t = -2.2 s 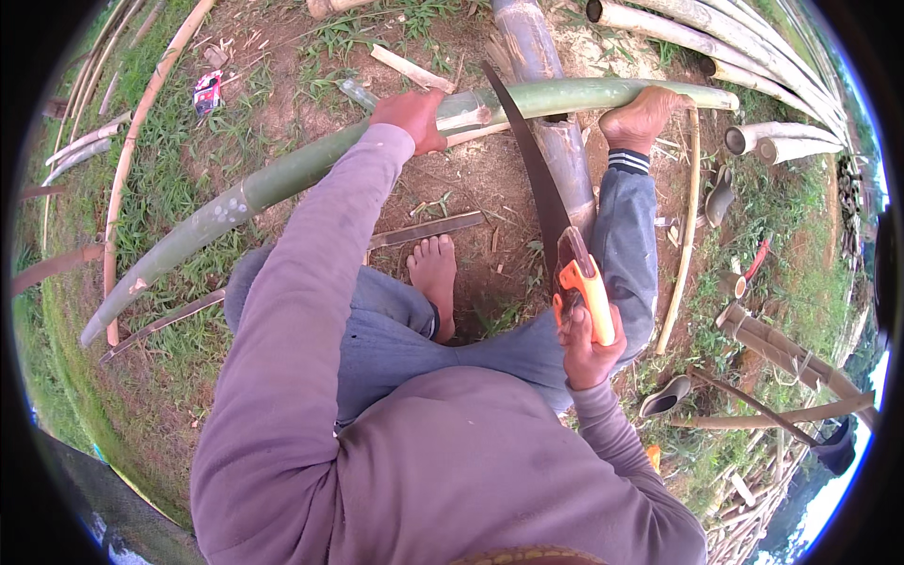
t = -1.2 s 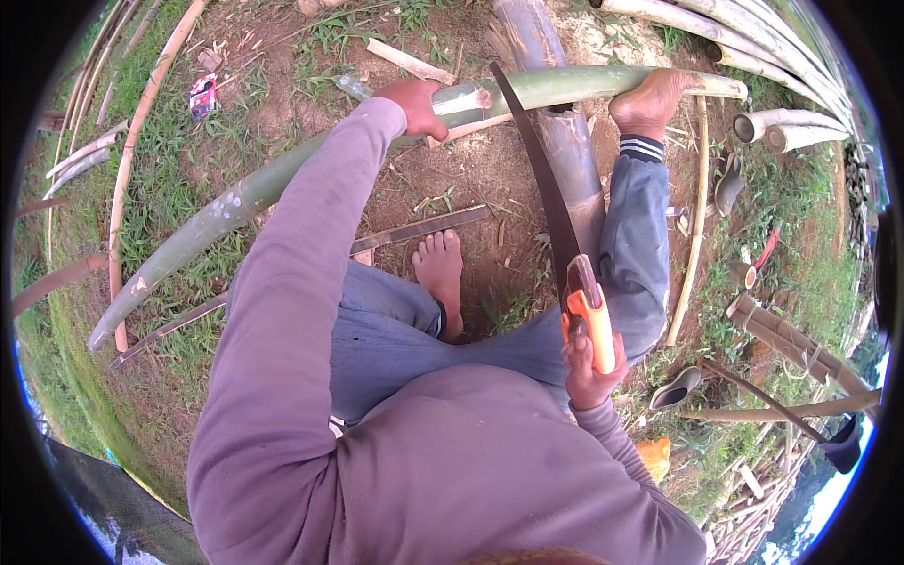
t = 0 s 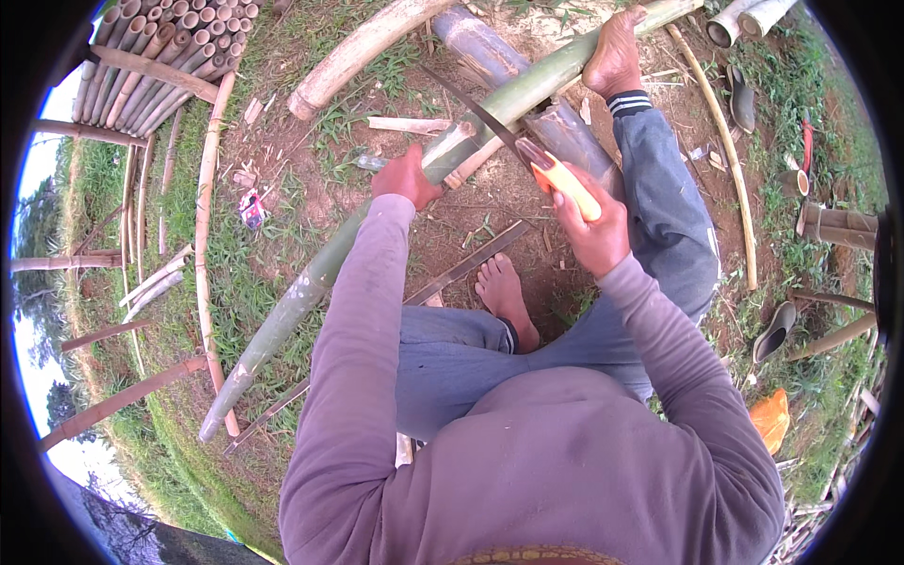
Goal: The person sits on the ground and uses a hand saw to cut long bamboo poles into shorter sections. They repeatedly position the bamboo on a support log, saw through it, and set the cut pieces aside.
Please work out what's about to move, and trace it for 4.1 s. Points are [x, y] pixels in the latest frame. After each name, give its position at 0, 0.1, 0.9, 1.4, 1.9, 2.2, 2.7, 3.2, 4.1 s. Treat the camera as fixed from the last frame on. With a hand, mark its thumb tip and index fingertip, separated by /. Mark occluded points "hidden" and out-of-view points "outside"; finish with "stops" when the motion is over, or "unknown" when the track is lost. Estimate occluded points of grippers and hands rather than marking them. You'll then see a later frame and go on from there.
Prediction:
hand saw with orange handle: [525, 150] [565, 204] [508, 121] [539, 167] [579, 207] [501, 114] [499, 113] [500, 117] [507, 122]
left hand: [438, 185]/[417, 157] [437, 189]/[417, 161] [441, 190]/[420, 157] [438, 186]/[425, 158] [445, 181]/[430, 154] [446, 175]/[431, 148] stops
right hand: [561, 197]/[569, 168] [603, 258]/[612, 224] [544, 171]/[555, 145] [571, 213]/[580, 182] [621, 262]/[623, 230] [545, 162]/[551, 137] stops

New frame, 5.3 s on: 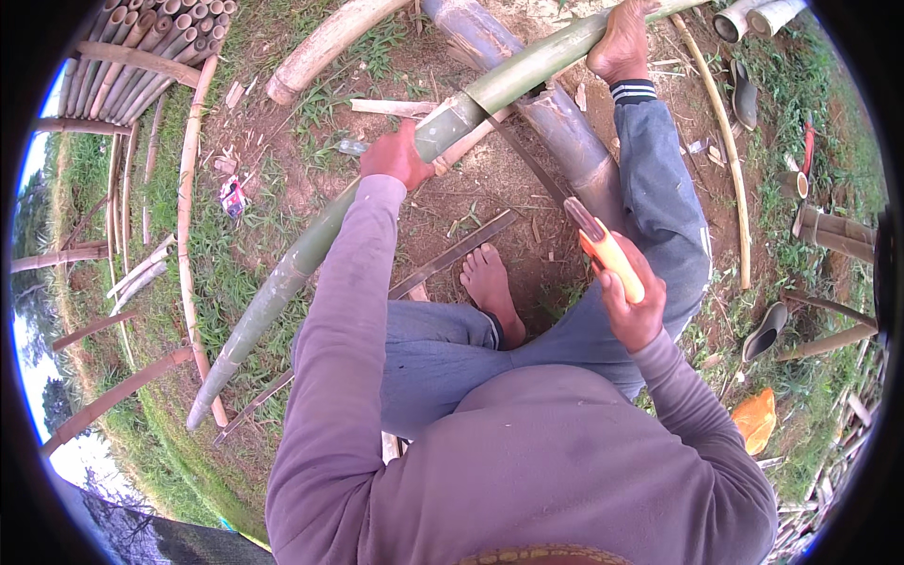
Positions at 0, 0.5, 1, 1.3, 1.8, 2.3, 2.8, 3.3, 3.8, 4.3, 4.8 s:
hand saw with orange handle: [562, 198] [562, 198] [563, 200] [491, 98] [489, 94] [482, 90] [478, 94] [478, 87] [483, 100] [501, 189] [501, 189]
long green bamboo pole: [299, 260] [300, 261] [301, 262] [300, 255] [299, 255] [299, 255] [299, 260] [289, 269] [283, 268] [287, 292] [252, 349]
left hand: [432, 170]/[410, 136] [431, 171]/[409, 138] [430, 172]/[409, 138] [436, 156]/[415, 125] [435, 163]/[415, 126] [438, 162]/[415, 129] [433, 165]/[413, 129] [430, 157]/[411, 117] [419, 161]/[399, 125] [412, 207]/[392, 158] [232, 383]/[246, 357]
right hand: [597, 269]/[612, 232] [602, 271]/[615, 233] [604, 271]/[612, 234] [528, 139]/[539, 117] [527, 135]/[534, 115] [513, 126]/[527, 107] [505, 130]/[518, 112] [503, 118]/[514, 101] [513, 137]/[522, 119] [491, 160]/[502, 121] [522, 70]/[494, 75]

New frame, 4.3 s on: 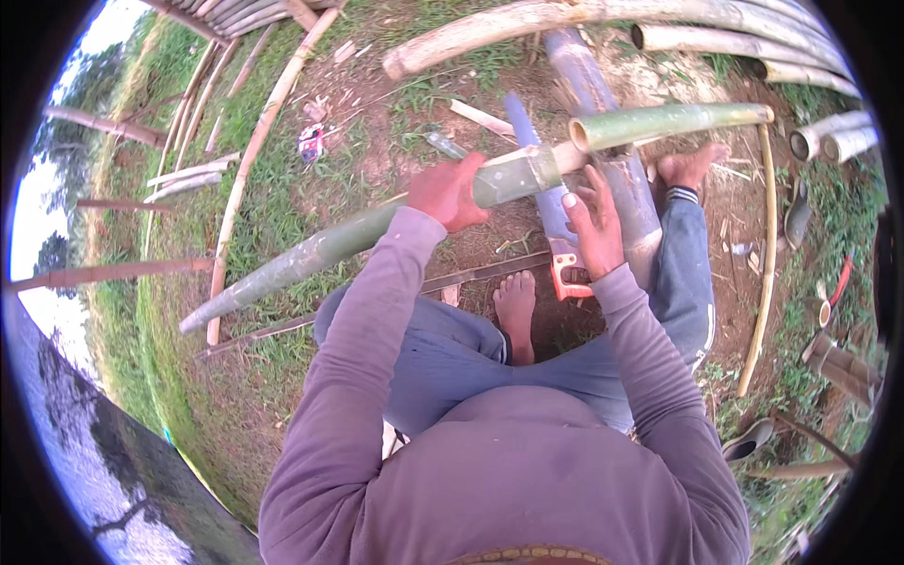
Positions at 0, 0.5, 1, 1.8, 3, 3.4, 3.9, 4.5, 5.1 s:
long green bamboo pole: [343, 240] [273, 296] [283, 300] [345, 489] hidden hidden hidden hidden hidden
short green bamboo section: [664, 121] [664, 121] [664, 121] hidden [682, 125] [592, 135] [501, 162] [560, 148] [363, 80]
pale yellow bamboo slat: [770, 247] [770, 247] [770, 247] [770, 247] [770, 247] [770, 247] [770, 247] [755, 232] [768, 250]
left hand: [484, 213]/[482, 164] [247, 301]/[269, 285] [260, 306]/[272, 299] [360, 474]/[384, 496] [596, 162]/[594, 115] [408, 201]/[411, 152] [362, 228]/[367, 192] [487, 205]/[479, 161] [221, 58]/[226, 63]
right hand: [567, 199]/[585, 170] [625, 137]/[599, 132] [579, 32]/[575, 41] [377, 212]/[398, 200] [567, 275]/[572, 270] [567, 273]/[569, 267] [635, 269]/[647, 257] [733, 346]/[746, 351] [727, 356]/[728, 369]

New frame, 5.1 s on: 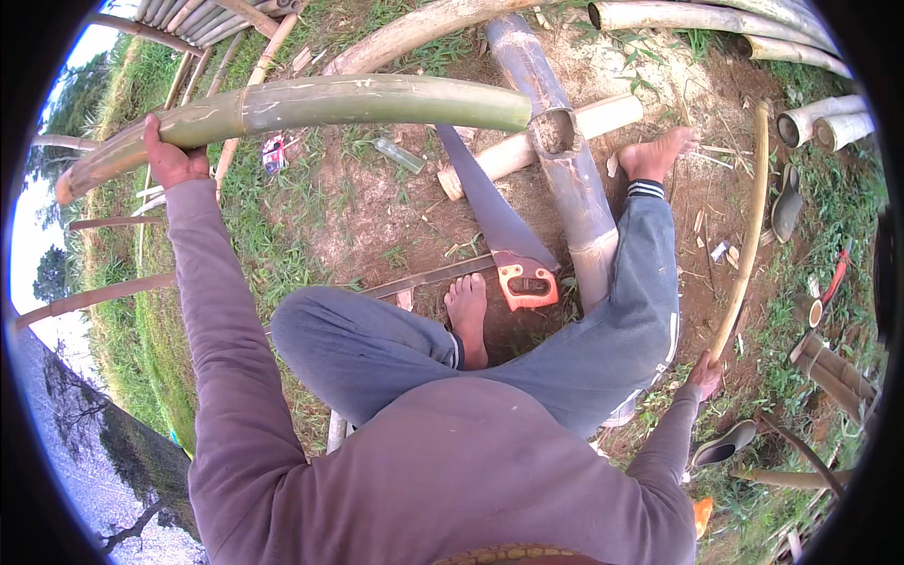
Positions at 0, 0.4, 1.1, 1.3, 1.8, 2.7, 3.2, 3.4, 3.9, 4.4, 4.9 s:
hand saw with orange handle: [501, 226] [501, 226] [501, 226] [501, 226] [501, 226] [547, 260] [658, 229] [639, 208] [626, 192] [635, 218] [618, 167]
short green bamboo section: [290, 105] [415, 160] [413, 172] [413, 172] [469, 162] [463, 163] [461, 163] [459, 164] [454, 169] [455, 169] [441, 156]
pale yellow bamboo slat: [754, 233] [700, 89] [387, 186] [400, 180] [419, 172] [413, 177] [436, 163] [435, 164] [440, 161] [436, 163] [381, 219]
left hand: [159, 114]/[168, 112] [332, 166]/[347, 183] [407, 197]/[401, 212] [450, 189]/[435, 189] [456, 171]/[450, 148] [453, 169]/[453, 147] [447, 167]/[447, 148] [445, 169]/[444, 148] [443, 169]/[443, 148] [444, 169]/[446, 148] [380, 225]/[382, 202]
right hand: [709, 348]/[712, 360] [737, 302]/[755, 290] [495, 165]/[490, 137] [513, 164]/[505, 137] [502, 154]/[496, 130] [600, 352]/[599, 333] [669, 322]/[687, 297] [649, 285]/[667, 266] [641, 270]/[658, 248] [649, 293]/[668, 272] [629, 226]/[647, 206]

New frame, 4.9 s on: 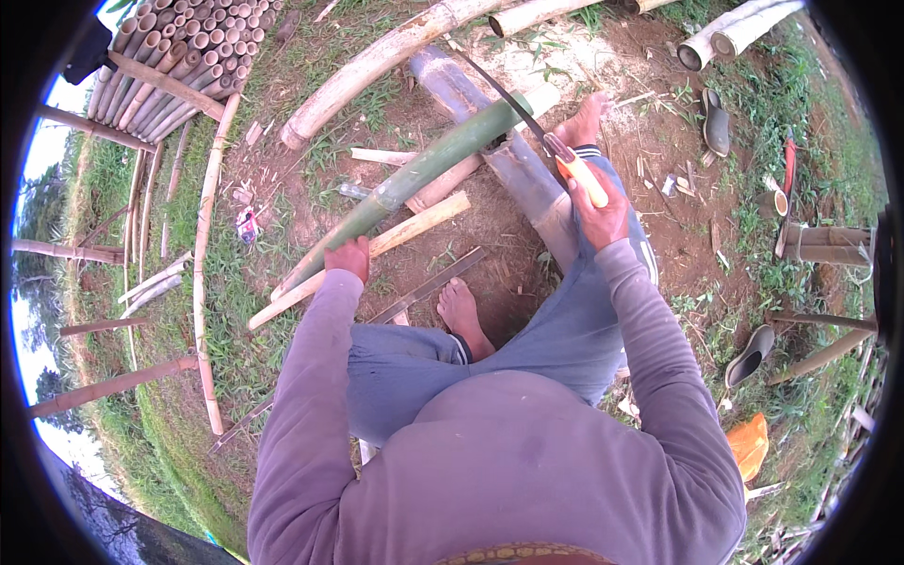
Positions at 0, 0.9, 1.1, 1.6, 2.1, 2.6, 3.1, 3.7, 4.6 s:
hand saw with orange handle: [544, 137] [542, 130] [570, 176] [561, 162] [548, 145] [523, 114] [549, 143] [528, 110] [542, 131]
short green bamboo section: [398, 188] [397, 194] [393, 198] [392, 197] [393, 197] [394, 194] [397, 197] [397, 196] [387, 202]
pale yellow bamboo slat: [360, 253] [340, 248] stops
left hand: [360, 263]/[357, 243] [476, 163]/[449, 143] [472, 165]/[447, 146] [470, 164]/[445, 145] [469, 165]/[448, 146] [473, 162]/[450, 133] [480, 163]/[455, 142] [483, 160]/[456, 140] [475, 175]/[460, 149]
right hand: [571, 181]/[581, 160] [566, 175]/[577, 145] [602, 236]/[613, 205] [593, 216]/[602, 186] [571, 197]/[584, 171] [541, 156]/[552, 130] [572, 194]/[582, 167] [553, 155]/[562, 134] [567, 181]/[578, 158]

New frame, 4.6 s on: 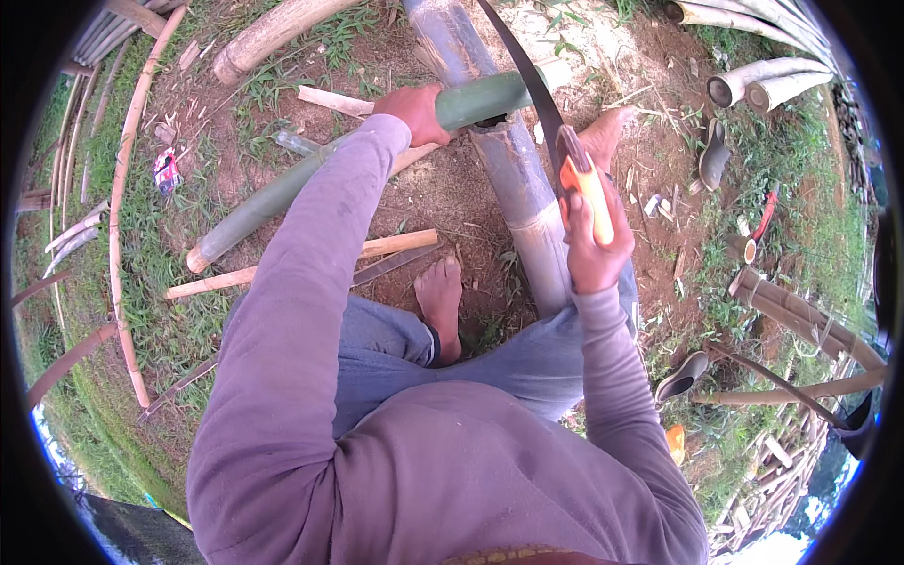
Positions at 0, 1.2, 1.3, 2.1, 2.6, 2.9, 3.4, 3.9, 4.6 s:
hand saw with orange handle: [554, 124] [563, 135] [587, 208] [545, 89] [543, 86] [575, 183] [556, 105] [585, 194] [554, 98]
right hand: [574, 201]/[592, 176] [574, 196]/[585, 193] [598, 285]/[607, 281] [570, 171]/[583, 170] [566, 175]/[578, 173] [584, 258]/[596, 252] [575, 173]/[596, 145] [608, 274]/[628, 243] [582, 181]/[600, 154]

